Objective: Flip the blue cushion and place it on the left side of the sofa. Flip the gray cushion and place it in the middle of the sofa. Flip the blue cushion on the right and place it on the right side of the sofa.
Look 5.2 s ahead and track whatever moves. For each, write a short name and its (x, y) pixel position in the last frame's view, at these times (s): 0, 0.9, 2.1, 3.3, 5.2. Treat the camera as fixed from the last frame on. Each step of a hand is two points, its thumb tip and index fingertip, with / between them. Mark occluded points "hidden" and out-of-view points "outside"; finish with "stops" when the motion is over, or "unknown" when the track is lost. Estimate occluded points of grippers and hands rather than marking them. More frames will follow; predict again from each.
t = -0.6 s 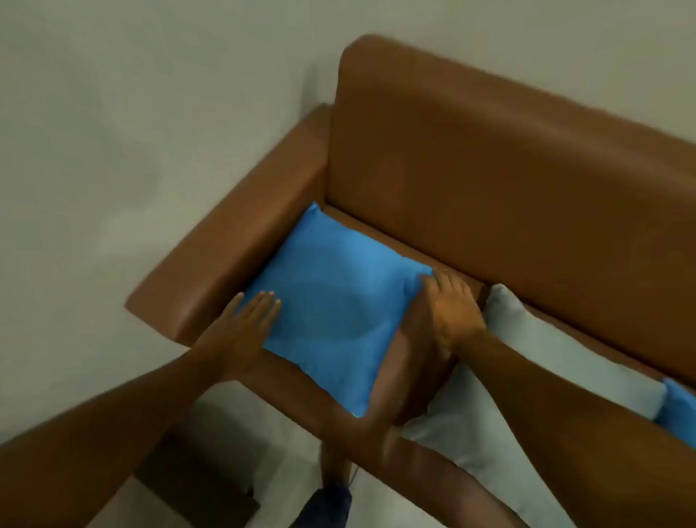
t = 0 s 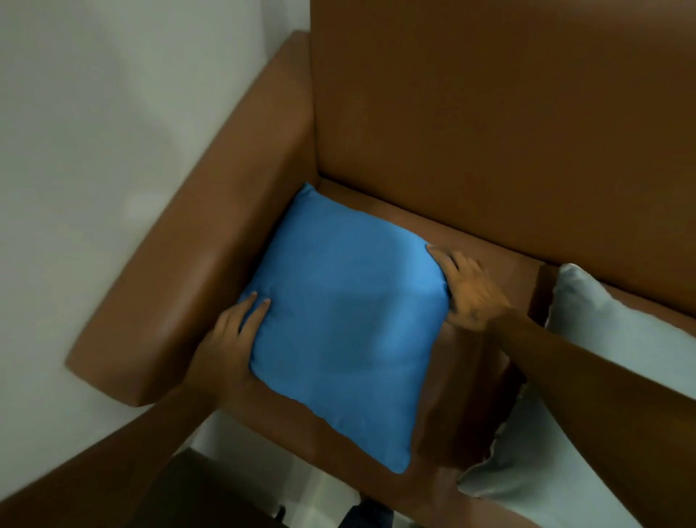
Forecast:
blue cushion with fan-patterned side: (348, 321) (430, 129) (418, 158) stops
gray cushion with cream floral side: (593, 408) (593, 408) (615, 433) outside outside
left hand: (268, 358)/(262, 305) (297, 155)/(304, 118) (535, 448)/(599, 401) (618, 263)/(662, 185) outside
right hand: (434, 306)/(430, 249) (527, 214)/(551, 177) outside outside outside

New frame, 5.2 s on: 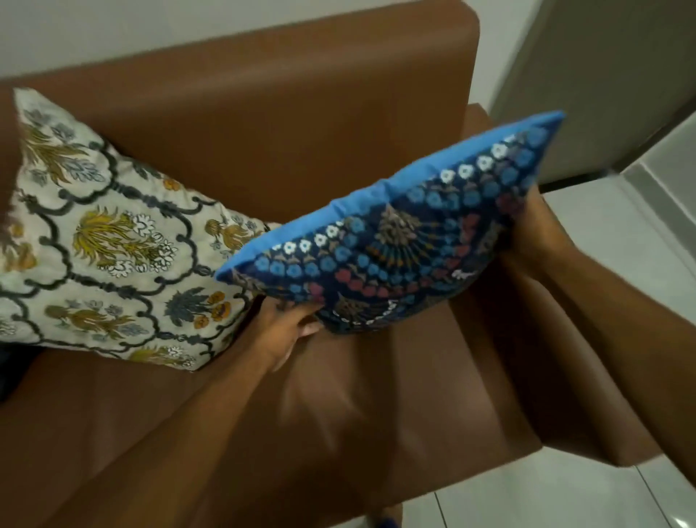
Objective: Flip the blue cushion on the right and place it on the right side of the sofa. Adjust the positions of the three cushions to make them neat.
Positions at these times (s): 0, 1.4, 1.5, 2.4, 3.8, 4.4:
gray cushion with cream floral side: (114, 250) (114, 250) (116, 258) (7, 300) (102, 252) (109, 247)
blue cushion with fan-patterned side: (397, 240) (387, 190) stops
left hand: (323, 307)/(315, 288) (197, 359)/(205, 348) (129, 385)/(137, 372) outside outside/(56, 277) (4, 267)/(47, 268)
right hand: (504, 172)/(478, 169) (231, 214)/(261, 159) (124, 246)/(146, 186) outside (148, 265)/(167, 213) (149, 265)/(182, 215)

